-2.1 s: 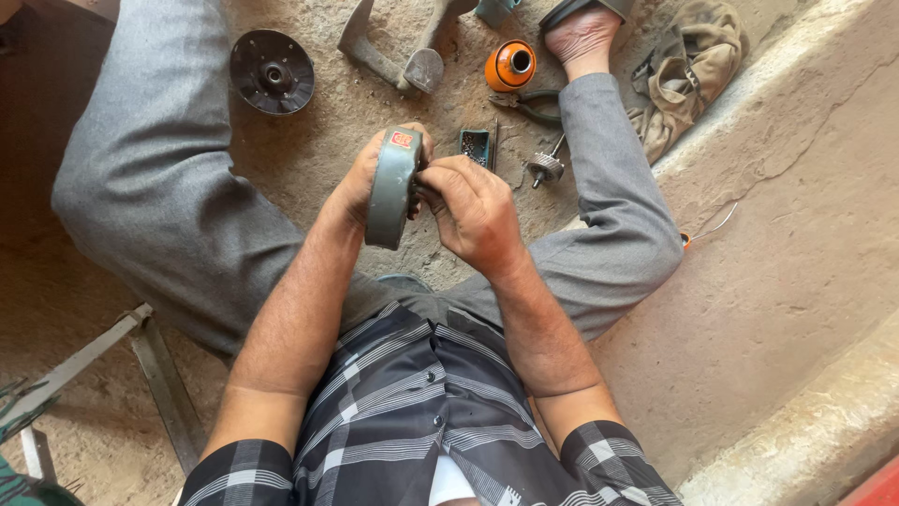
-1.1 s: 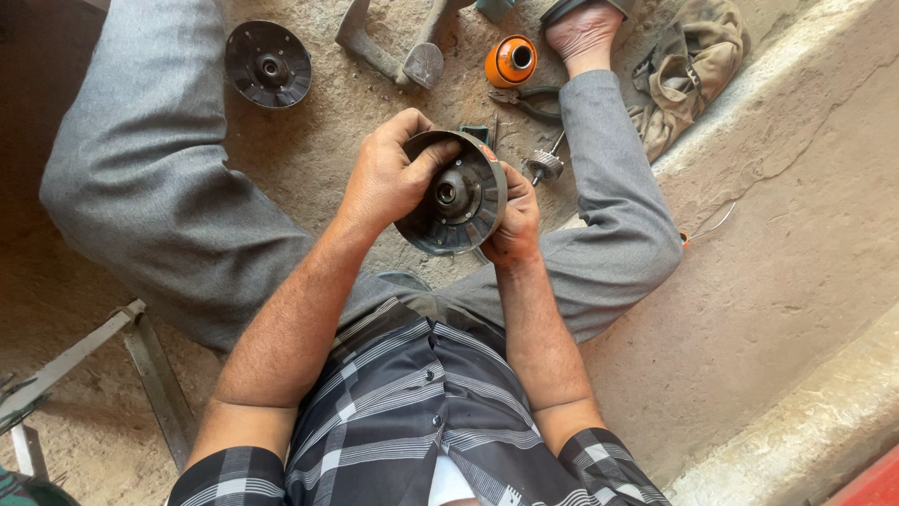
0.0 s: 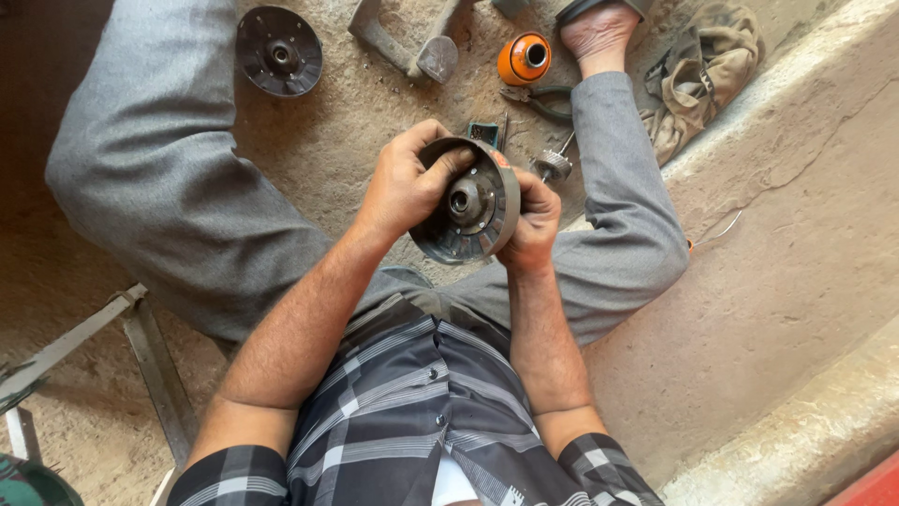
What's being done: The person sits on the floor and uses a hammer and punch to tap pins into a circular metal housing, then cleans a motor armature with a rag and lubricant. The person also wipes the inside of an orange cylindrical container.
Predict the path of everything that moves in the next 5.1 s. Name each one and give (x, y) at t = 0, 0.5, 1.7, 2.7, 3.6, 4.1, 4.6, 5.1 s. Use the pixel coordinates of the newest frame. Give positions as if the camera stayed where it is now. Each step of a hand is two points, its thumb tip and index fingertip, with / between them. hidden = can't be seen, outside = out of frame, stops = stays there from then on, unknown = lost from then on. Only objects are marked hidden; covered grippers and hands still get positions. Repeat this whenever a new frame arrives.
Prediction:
round grey-green metal housing: (465, 200) (469, 203) (454, 187) (433, 197) (392, 110) (396, 107) (387, 97) (373, 104)
thin metal punch rod: (506, 134) (506, 134) (506, 134) (506, 134) (506, 134) (513, 134) (462, 123) (445, 100)
left hand: (468, 154)/(454, 157) (478, 158)/(461, 154) (447, 140)/(439, 145) (438, 199)/(439, 162) (382, 118)/(377, 94) (383, 115)/(375, 83) (377, 115)/(364, 82) (362, 114)/(346, 87)
right hand: (491, 197)/(496, 178) (501, 202)/(501, 181) (485, 178)/(480, 163) (456, 178)/(445, 175) (459, 118)/(461, 109) (502, 159)/(510, 147) (511, 154)/(518, 154) (446, 120)/(453, 107)

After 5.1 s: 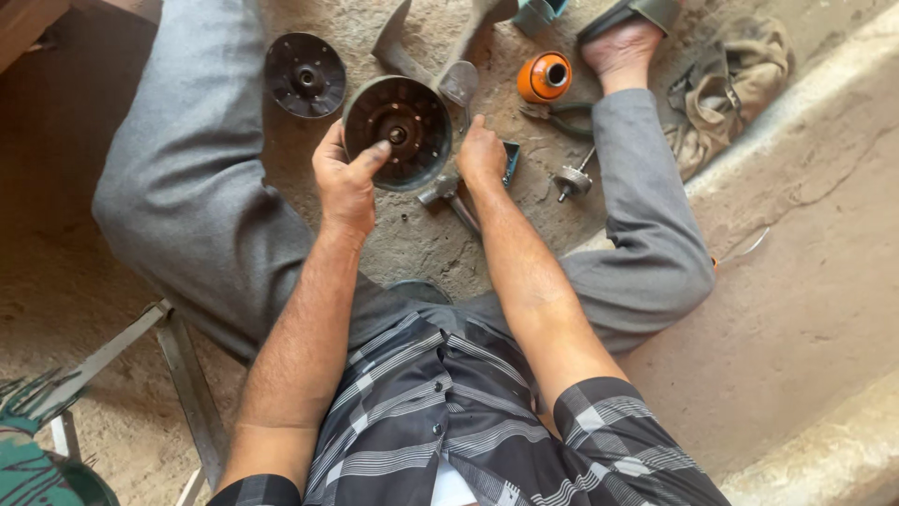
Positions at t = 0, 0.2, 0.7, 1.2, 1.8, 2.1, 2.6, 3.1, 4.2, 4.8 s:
round grey-green metal housing: (398, 134) (402, 131) (414, 125) (413, 132) (419, 168) (411, 158) (419, 174) (399, 137) (398, 144) (422, 149)
thin metal punch rod: (468, 126) (465, 124) (445, 193) (449, 188) (466, 191) (452, 211) (458, 211) (566, 130) (530, 147) (530, 147)
left hand: (386, 144)/(372, 118) (390, 141)/(365, 94) (400, 129)/(387, 101) (399, 134)/(391, 104) (399, 175)/(403, 146) (396, 158)/(393, 131) (397, 173)/(401, 145) (383, 144)/(371, 112) (375, 135)/(361, 110) (388, 139)/(382, 124)
right hand: (471, 141)/(478, 127) (469, 136)/(478, 128) (461, 223)/(458, 198) (455, 204)/(448, 184) (457, 217)/(463, 194) (446, 208)/(438, 203) (456, 208)/(453, 201) (548, 165)/(545, 164) (465, 128)/(464, 133) (475, 126)/(483, 122)

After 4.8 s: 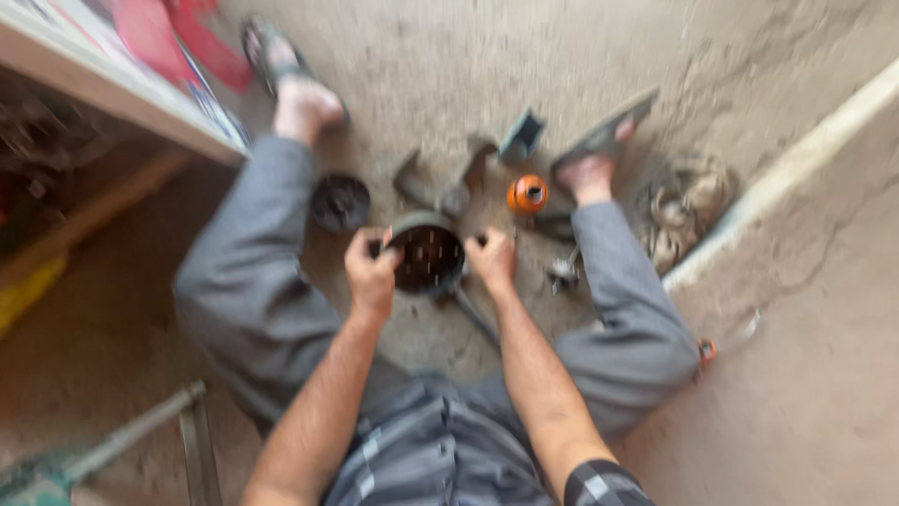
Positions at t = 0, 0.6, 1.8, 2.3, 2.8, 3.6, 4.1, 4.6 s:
round grey-green metal housing: (424, 254) (451, 295) (408, 316) (411, 317) (425, 283) (425, 209) stops
ball-peen hammer: (472, 309) (472, 309) (472, 309) (472, 309) (472, 309) (472, 309) (449, 294) (437, 299)
left hand: (397, 247)/(393, 236) (433, 256)/(439, 235) (436, 270)/(451, 276) (429, 273)/(446, 273) (418, 251)/(413, 235) (424, 210)/(409, 199) (414, 207)/(393, 200) (417, 213)/(392, 195)
right hand: (470, 237)/(477, 233) (485, 278)/(487, 265) (442, 308)/(447, 290) (444, 306)/(449, 288) (452, 286)/(442, 269) (463, 215)/(466, 198) (463, 304)/(467, 298) (458, 325)/(460, 310)

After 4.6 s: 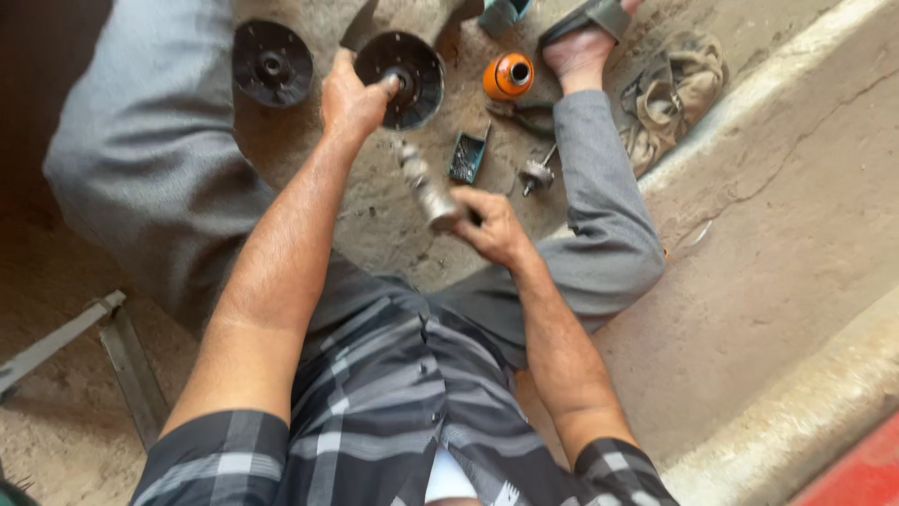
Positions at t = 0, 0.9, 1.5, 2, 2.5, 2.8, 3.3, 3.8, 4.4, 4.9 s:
round grey-green metal housing: (398, 80) (395, 83) (397, 82) (397, 86) (399, 76) (396, 78) (435, 112) (436, 152) (452, 135) (399, 121)
ball-peen hammer: (438, 200) (450, 89) (495, 72) (476, 91) (474, 133) (429, 187) (476, 195) stops
left hand: (391, 90)/(358, 63) (392, 86)/(360, 64) (397, 83)/(363, 64) (396, 85)/(364, 70) (397, 82)/(368, 64) (375, 55)/(368, 48) (405, 64)/(412, 58) (441, 107)/(420, 85) (441, 130)/(428, 106) (377, 106)/(372, 80)
right hand: (445, 228)/(445, 210) (453, 134)/(459, 153) (481, 141)/(476, 149) (470, 143)/(473, 154) (449, 175)/(457, 184) (437, 215)/(448, 204) (429, 185)/(436, 186) (460, 150)/(459, 122) (469, 153)/(468, 132) (468, 189)/(488, 178)

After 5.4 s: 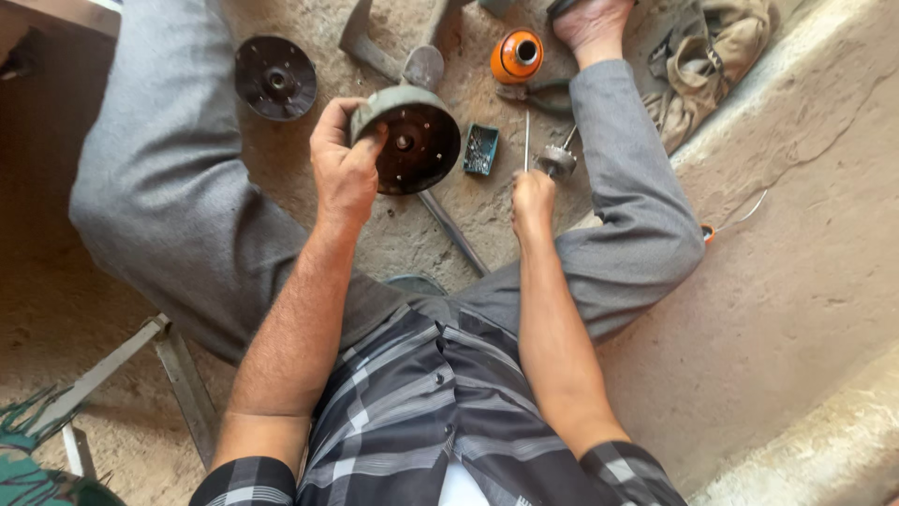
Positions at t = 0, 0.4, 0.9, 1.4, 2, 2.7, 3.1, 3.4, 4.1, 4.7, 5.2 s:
round grey-green metal housing: (405, 138) (398, 132) (403, 129) (404, 145) (332, 116) (397, 148) (412, 155) (414, 158) (411, 156) (427, 175) (366, 196)
thin metal punch rod: (527, 148) (438, 168) (468, 151) (488, 157) (521, 132) (492, 131) stops
small metal pin: hidden hidden hidden hidden hidden hidden hidden hidden (489, 154) (489, 140) (405, 180)
left hand: (380, 126)/(375, 114) (373, 114)/(359, 110) (374, 153)/(382, 108) (376, 159)/(383, 118) (300, 113)/(299, 93) (367, 131)/(361, 108) (383, 134)/(382, 116) (382, 133)/(384, 117) (376, 124)/(380, 118) (405, 140)/(417, 119) (412, 157)/(420, 174)
right hand: (518, 174)/(514, 182) (465, 206)/(462, 176) (469, 166)/(455, 137) (473, 169)/(455, 150) (520, 155)/(523, 148) (477, 166)/(484, 152) (487, 161)/(487, 157) (482, 160)/(489, 154) (498, 151)/(498, 151) (493, 143)/(497, 130) (410, 186)/(412, 173)

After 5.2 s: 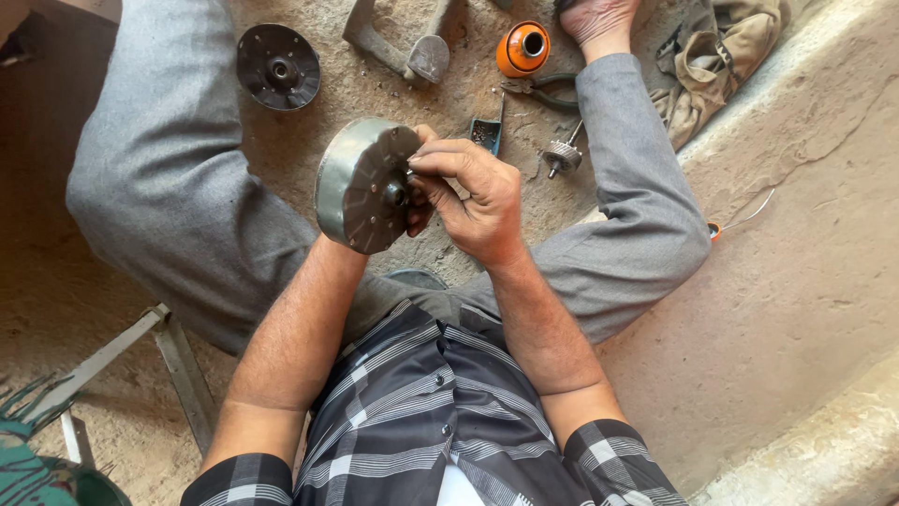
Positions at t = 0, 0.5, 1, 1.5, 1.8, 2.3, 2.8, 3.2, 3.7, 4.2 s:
round grey-green metal housing: (369, 186) (369, 192) (373, 192) (389, 194) (415, 173) (406, 133) (405, 92) (406, 93) (401, 80) (400, 81)
ball-peen hammer: (469, 213) (469, 213) (469, 213) (469, 213) (469, 213) (469, 213) (469, 213) (469, 213) (423, 192) (418, 219)
left hand: (418, 146)/(425, 164) (398, 137)/(428, 170) (414, 145)/(421, 165) (416, 155)/(420, 152) (402, 124)/(394, 121) (413, 129)/(386, 104) (407, 90)/(384, 72) (408, 90)/(380, 75) (402, 77)/(366, 46) (396, 81)/(360, 45)
right hand: (415, 176)/(417, 162) (404, 178)/(408, 164) (407, 183)/(411, 164) (415, 177)/(422, 166) (474, 152)/(437, 149) (446, 131)/(429, 115) (437, 93)/(428, 71) (471, 82)/(472, 74) (440, 215)/(447, 198) (462, 234)/(455, 216)

